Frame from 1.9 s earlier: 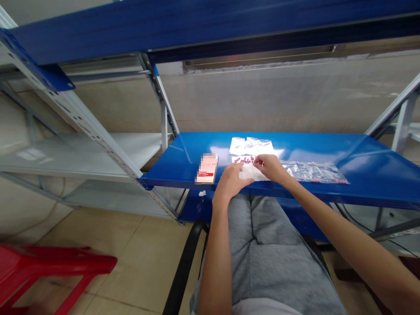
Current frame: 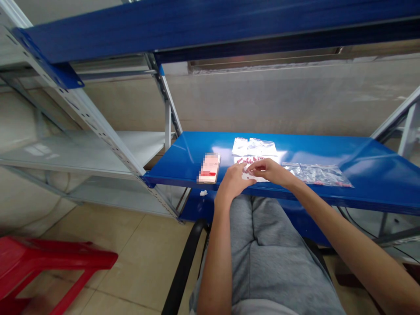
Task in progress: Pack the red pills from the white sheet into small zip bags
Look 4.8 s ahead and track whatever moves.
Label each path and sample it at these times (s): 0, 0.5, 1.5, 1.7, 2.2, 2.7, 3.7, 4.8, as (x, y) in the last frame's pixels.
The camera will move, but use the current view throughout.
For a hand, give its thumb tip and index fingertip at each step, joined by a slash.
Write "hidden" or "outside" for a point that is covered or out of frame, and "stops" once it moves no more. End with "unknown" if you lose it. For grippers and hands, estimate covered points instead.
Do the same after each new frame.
small clear zip bag: (249, 174) (248, 175) (249, 174) (248, 174) (248, 174) (247, 174) (254, 177) (263, 177)
left hand: (254, 181)/(252, 166) (253, 182)/(248, 164) (254, 182)/(248, 165) (254, 182)/(248, 165) (252, 182)/(247, 164) (256, 180)/(251, 165) (249, 162)/(249, 166) (263, 166)/(262, 168)
right hand: (250, 172)/(247, 174) (265, 163)/(264, 164) (262, 164)/(260, 164) (264, 163)/(262, 163) (257, 163)/(256, 165) (248, 176)/(254, 181) (262, 169)/(267, 173) (267, 169)/(270, 173)

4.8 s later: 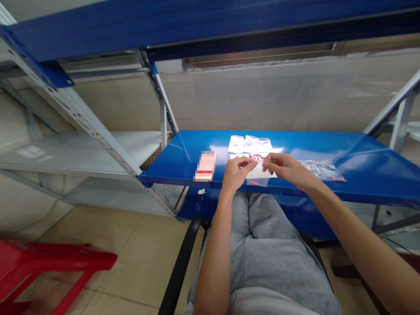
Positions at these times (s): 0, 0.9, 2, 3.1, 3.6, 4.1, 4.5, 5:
small clear zip bag: (258, 173) (268, 158) (265, 164) (295, 161) (359, 158) (356, 166) (349, 163) (349, 166)
left hand: (258, 162)/(257, 165) (260, 154)/(260, 158) (257, 158)/(260, 161) (286, 175)/(281, 168) (350, 170)/(352, 164) (356, 177)/(352, 177) (367, 187)/(366, 178) (363, 217)/(369, 207)
right hand: (261, 164)/(265, 169) (265, 157)/(267, 165) (263, 168)/(263, 173) (292, 164)/(293, 169) (357, 169)/(360, 165) (360, 174)/(360, 173) (338, 159)/(337, 158) (270, 138)/(273, 139)

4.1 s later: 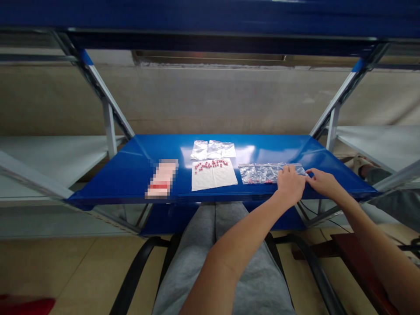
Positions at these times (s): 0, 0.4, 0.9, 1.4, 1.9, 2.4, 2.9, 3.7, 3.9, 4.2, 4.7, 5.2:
small clear zip bag: hidden hidden (216, 149) (216, 149) (214, 150) (203, 135) (198, 182) (201, 183) (200, 185) (204, 190) stops
left hand: (300, 182)/(297, 181) (304, 194)/(303, 185) (295, 231)/(300, 219) (203, 157)/(204, 154) (210, 153)/(207, 150) (198, 138)/(187, 133) (192, 181)/(190, 171) (187, 184)/(187, 175) (204, 194)/(199, 173) (210, 197)/(204, 175) (210, 196)/(202, 177) (207, 195)/(200, 177)
right hand: (304, 176)/(305, 175) (287, 165)/(286, 164) (229, 146)/(232, 147) (216, 148)/(215, 141) (214, 147)/(215, 146) (208, 132)/(214, 133) (199, 190)/(202, 186) (206, 186)/(212, 187) (200, 188)/(204, 189) (195, 190)/(200, 197) (199, 183)/(206, 197) (198, 181)/(208, 195)

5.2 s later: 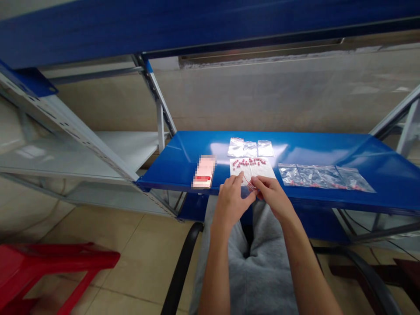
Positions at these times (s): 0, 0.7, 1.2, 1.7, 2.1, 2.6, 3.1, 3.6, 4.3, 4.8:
small clear zip bag: (247, 185) (252, 185) (242, 175) (237, 181) (233, 182) (236, 185) (236, 177) (236, 178) (235, 172) (236, 173)
left hand: (254, 192)/(246, 173) (259, 192)/(251, 173) (244, 180)/(237, 170) (242, 187)/(236, 177) (239, 189)/(233, 185) (242, 188)/(236, 176) (241, 181)/(235, 173) (238, 183)/(234, 176) (241, 176)/(237, 167) (240, 174)/(236, 166)
right hand: (250, 177)/(257, 192) (256, 180)/(260, 192) (252, 170)/(250, 173) (238, 168)/(236, 167) (236, 169)/(233, 169) (238, 177)/(237, 182) (245, 169)/(241, 169) (240, 165)/(236, 165) (236, 166)/(236, 170) (241, 164)/(241, 165)

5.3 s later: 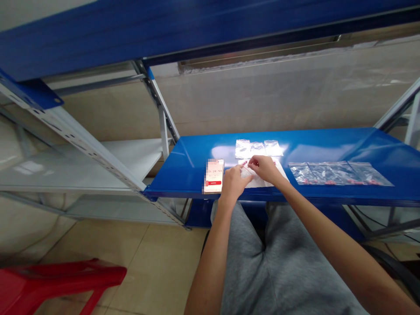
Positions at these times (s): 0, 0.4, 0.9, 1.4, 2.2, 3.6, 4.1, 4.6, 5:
small clear zip bag: (247, 173) (247, 172) (246, 173) (246, 172) (246, 174) (244, 173) (246, 174) (260, 184) (274, 180)
left hand: (252, 176)/(247, 169) (254, 175)/(246, 166) (251, 175)/(245, 165) (252, 175)/(245, 167) (251, 175)/(247, 169) (250, 175)/(245, 171) (254, 174)/(249, 169) (268, 175)/(263, 163) (277, 164)/(269, 163)
right hand: (250, 165)/(249, 167) (251, 164)/(250, 168) (251, 164)/(247, 165) (249, 163)/(247, 165) (245, 165)/(244, 166) (243, 162)/(240, 164) (243, 166)/(246, 174) (266, 169)/(268, 176) (284, 165)/(283, 163)

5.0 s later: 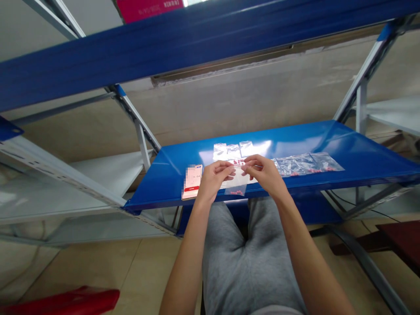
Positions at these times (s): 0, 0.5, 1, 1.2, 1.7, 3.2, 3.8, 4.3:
small clear zip bag: (236, 181) (246, 173) (242, 173) (240, 174) (240, 174) (239, 182) (255, 185) (298, 211)
left hand: (236, 167)/(232, 166) (239, 163)/(237, 164) (233, 163)/(232, 163) (233, 163)/(233, 165) (233, 165)/(233, 168) (238, 170)/(240, 175) (247, 181)/(248, 180) (290, 200)/(289, 205)
right hand: (242, 167)/(244, 165) (251, 164)/(252, 168) (245, 163)/(247, 167) (245, 163)/(247, 167) (244, 164)/(247, 169) (240, 170)/(241, 177) (253, 174)/(251, 179) (288, 198)/(289, 206)

